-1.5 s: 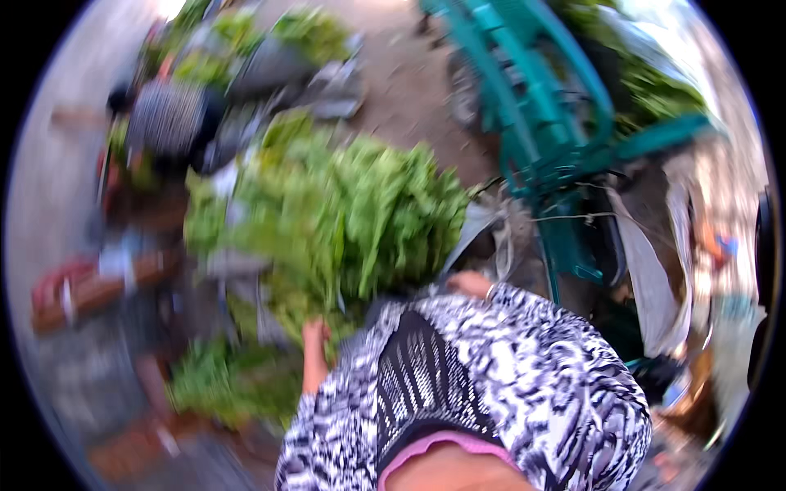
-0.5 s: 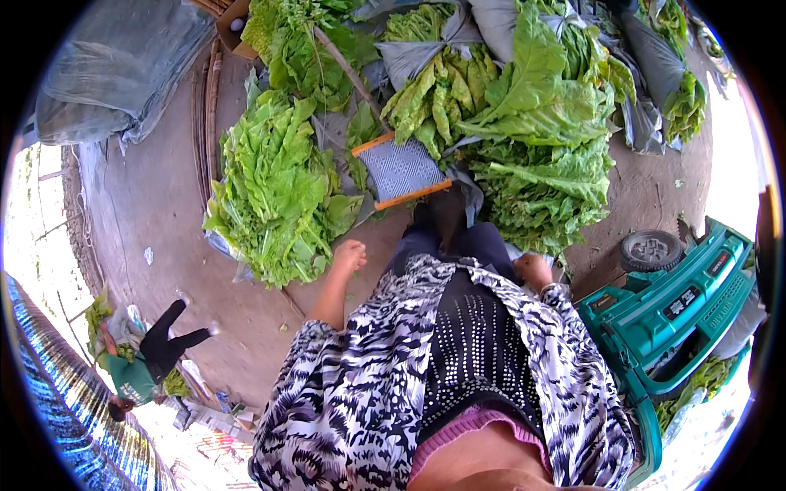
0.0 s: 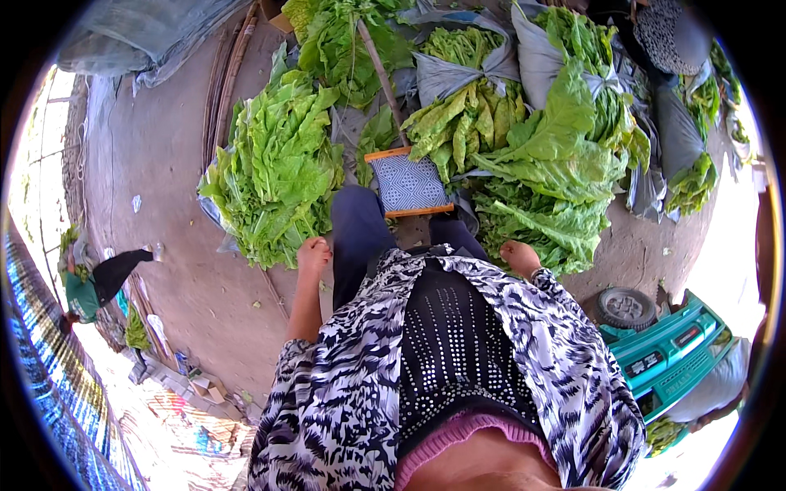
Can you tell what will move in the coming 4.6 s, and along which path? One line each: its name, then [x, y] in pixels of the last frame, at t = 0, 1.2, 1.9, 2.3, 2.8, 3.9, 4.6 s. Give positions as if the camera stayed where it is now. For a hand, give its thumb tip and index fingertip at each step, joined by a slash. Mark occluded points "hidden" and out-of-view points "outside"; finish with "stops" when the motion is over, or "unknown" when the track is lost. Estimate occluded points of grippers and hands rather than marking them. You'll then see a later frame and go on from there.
bamboo pole strung with leaves: [375, 59] [375, 59] [375, 59] [382, 49] [383, 72] [363, 41] [363, 41]
white string: hidden hidden [354, 79] [354, 79] hidden [348, 76] [341, 92]
loose green leaves: hidden hidden [388, 111] [388, 111] [388, 111] [401, 54] hidden
left hand: [324, 241]/[325, 239] [279, 155]/[281, 157] [301, 145]/[304, 145] [317, 80]/[319, 82] [350, 64]/[350, 68] [325, 96]/[325, 94] [407, 138]/[405, 137]
right hand: [503, 252]/[505, 251] [506, 83]/[504, 91] [392, 59]/[406, 55] [383, 59]/[392, 63] [373, 60]/[375, 53] [431, 39]/[422, 34] [386, 51]/[396, 43]

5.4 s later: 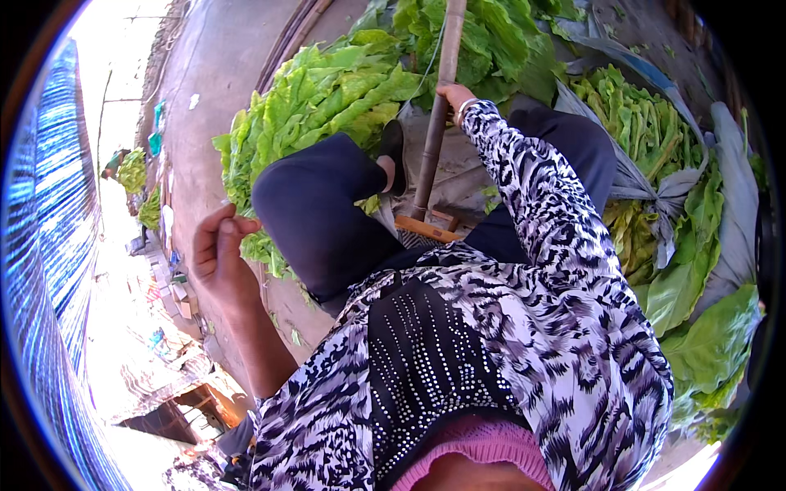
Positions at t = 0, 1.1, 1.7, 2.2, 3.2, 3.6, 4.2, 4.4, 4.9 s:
bamboo pole strung with leaves: [448, 68] [421, 29] [440, 24] outside outside [496, 55] [524, 54] [531, 46] [513, 45]
white string: [430, 68] hidden hidden [382, 30] [349, 69] [330, 93] [333, 173] [339, 208] [194, 197]
left hand: [230, 224]/[230, 213] [219, 277]/[238, 259] [263, 187]/[285, 182] [288, 151]/[293, 149] outside/[449, 5] [352, 119]/[357, 131] [331, 248]/[336, 262] [324, 287]/[330, 300] [201, 278]/[215, 279]
right hand: [435, 89]/[437, 89] [402, 68]/[399, 77] [420, 74]/[419, 81] [342, 57]/[342, 61] outside outside outside outside outside

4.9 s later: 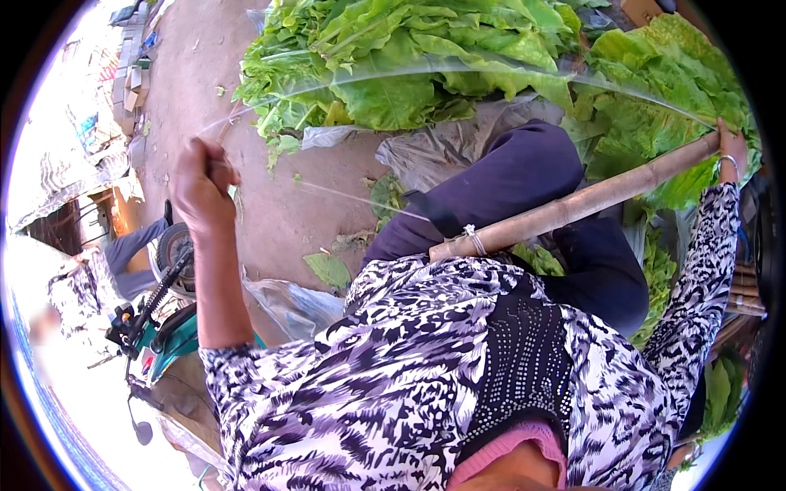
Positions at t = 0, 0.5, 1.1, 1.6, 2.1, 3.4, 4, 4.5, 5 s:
bamboo pole strung with leaves: [651, 174] [640, 158] [662, 194] [690, 220] [696, 254] [684, 220] [684, 172] stops
white string: [368, 74] [636, 69] [505, 165] [467, 143] [467, 143] [467, 143] [467, 143] [467, 143] [446, 224]
pile of green leaves on a white sack: [405, 55] [405, 55] [405, 55] [348, 7] [378, 20] outside [386, 25] [383, 29] [570, 22]
right hand: [719, 116]/[739, 127] [711, 102]/[729, 111] [725, 133]/[742, 143] [735, 158]/[751, 171] unknown

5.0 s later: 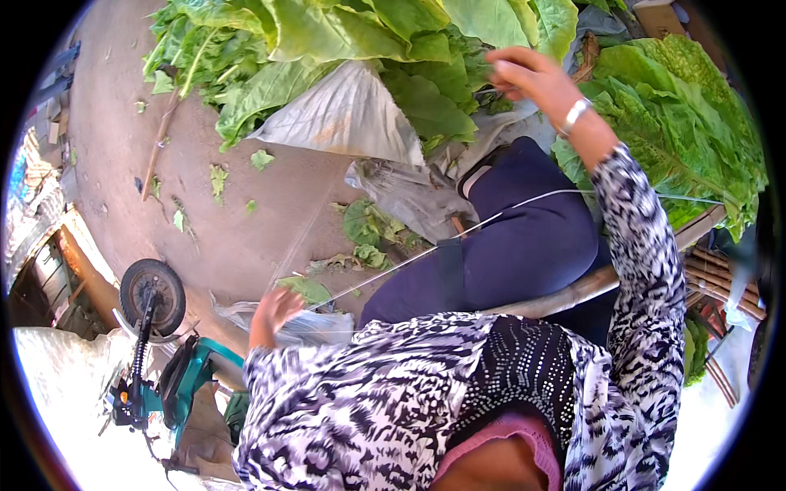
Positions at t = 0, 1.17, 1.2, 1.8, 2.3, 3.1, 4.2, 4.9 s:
white string: [430, 250] hidden hidden [679, 351] hidden hidden [666, 315] [676, 388]
grey wrapping sheet: hidden [628, 357] [628, 357] [607, 338] [592, 364] [599, 339] [650, 285] [650, 285]
bunch of large green leaves: hidden hidden hidden [539, 417] [539, 417] [539, 417] [513, 420] [556, 371]
left hand: [284, 287]/[294, 288] [692, 158]/[694, 140] [695, 157]/[694, 139] [705, 258]/[697, 255] [612, 354]/[613, 346] [577, 194]/[568, 186] [623, 231]/[621, 225] [649, 268]/[649, 264]
right hand: [501, 65]/[489, 59] [638, 318]/[641, 310] [638, 317]/[641, 309] [599, 354]/[602, 350] [585, 371]/[585, 364] [573, 371]/[583, 366] [487, 394]/[499, 388] [617, 380]/[615, 378]

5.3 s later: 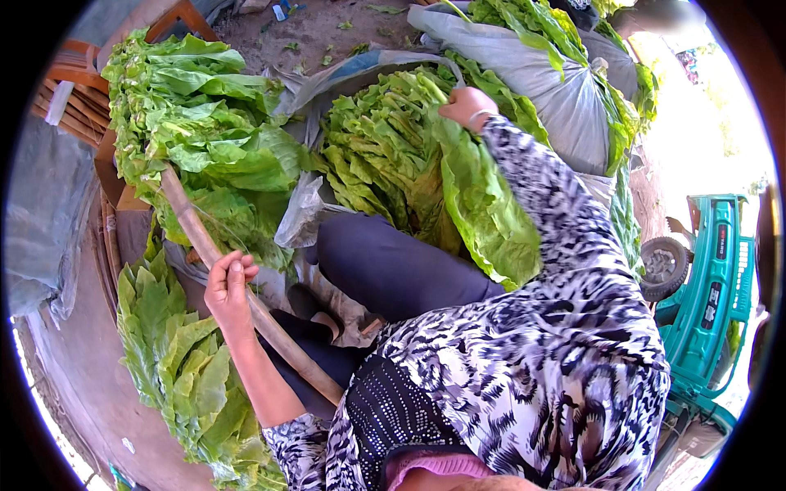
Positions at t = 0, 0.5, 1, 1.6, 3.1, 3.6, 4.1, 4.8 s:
white string: [215, 227] hidden hidden hidden hidden hidden hidden [174, 182]
bunch of large green leaves: [481, 196] [453, 212] [441, 217] [432, 206] [448, 149] [547, 107] [209, 91] [211, 195]
left hand: [234, 263]/[238, 253] [384, 153]/[384, 144] [382, 180]/[388, 166] [384, 166]/[377, 161] [186, 197]/[192, 198] [194, 216]/[201, 215] [193, 141]/[192, 143] [170, 208]/[178, 207]
right hand: [438, 109]/[454, 106] [432, 138]/[435, 130] [447, 134]/[453, 124] [425, 115]/[436, 99] [400, 93]/[380, 84] [513, 32]/[515, 23] [197, 138]/[196, 142] [198, 184]/[206, 170]

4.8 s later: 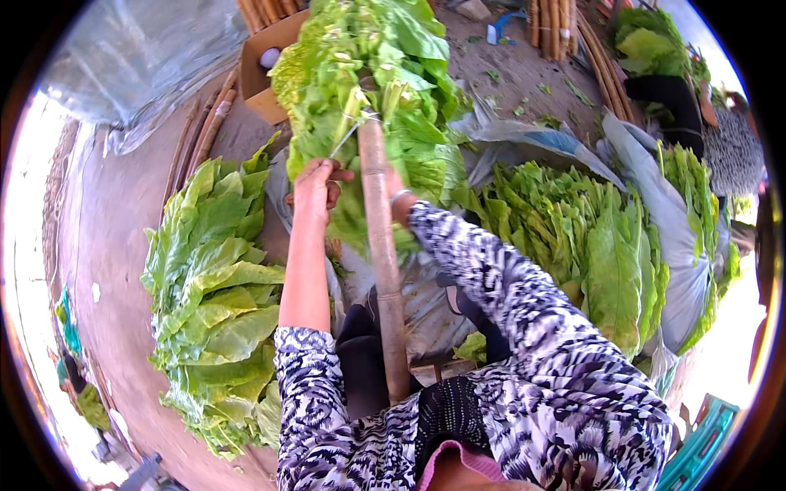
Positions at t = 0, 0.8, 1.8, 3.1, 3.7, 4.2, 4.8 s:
white string: [346, 137] [328, 209] [402, 171] [411, 156] [378, 211] stops
bunch of large green leaves: [362, 172] [322, 186] [322, 186] [322, 186] hidden hidden hidden
small bunch of green leaves: [614, 270] [575, 275] [542, 351] [389, 162] [421, 215] stops
yellowish-brown leaf: hidden hidden hidden hidden [538, 308] [572, 294] hidden
left hand: [327, 160]/[334, 164] [304, 258]/[313, 264] [471, 227]/[460, 202] [461, 191]/[456, 198] [397, 250]/[407, 244] [390, 248]/[400, 245] [399, 248]/[407, 245]
right hand: [361, 155]/[371, 144] [570, 216]/[582, 217] [484, 261]/[481, 219] [353, 166]/[351, 160] [524, 188]/[526, 182] [607, 252]/[611, 235] [552, 259]/[561, 254]

